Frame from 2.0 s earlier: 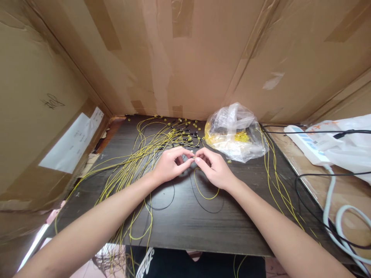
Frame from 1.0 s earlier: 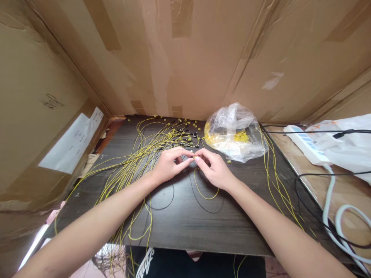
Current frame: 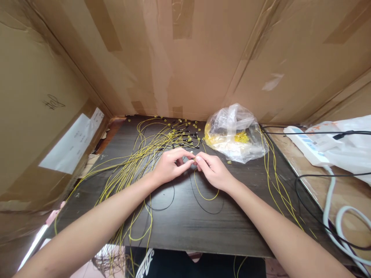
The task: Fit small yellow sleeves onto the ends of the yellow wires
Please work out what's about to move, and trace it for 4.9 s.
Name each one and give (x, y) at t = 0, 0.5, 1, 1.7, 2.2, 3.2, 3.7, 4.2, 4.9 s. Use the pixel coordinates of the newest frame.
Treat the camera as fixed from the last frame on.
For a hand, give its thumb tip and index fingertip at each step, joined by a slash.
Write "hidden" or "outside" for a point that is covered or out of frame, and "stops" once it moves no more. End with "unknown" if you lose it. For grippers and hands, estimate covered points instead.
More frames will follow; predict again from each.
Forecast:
right hand: (196, 157)/(198, 169) (195, 159)/(194, 165) (195, 158)/(196, 166) (194, 159)/(195, 164) (194, 159)/(195, 166) (194, 159)/(193, 163) (194, 159)/(195, 162) (194, 159)/(194, 162) (192, 158)/(191, 162)

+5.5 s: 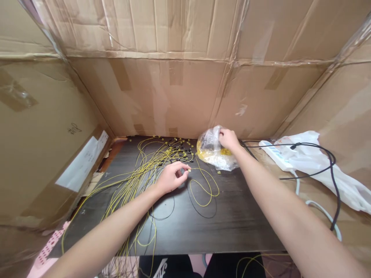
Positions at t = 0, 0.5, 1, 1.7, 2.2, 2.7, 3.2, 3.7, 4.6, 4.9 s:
right hand: (221, 134)/(217, 135) (211, 136)/(213, 138) (228, 143)/(224, 139) (214, 143)/(211, 142) (213, 139)/(210, 137) (195, 168)/(189, 167) (195, 170)/(191, 169) (193, 171)/(191, 171) stops

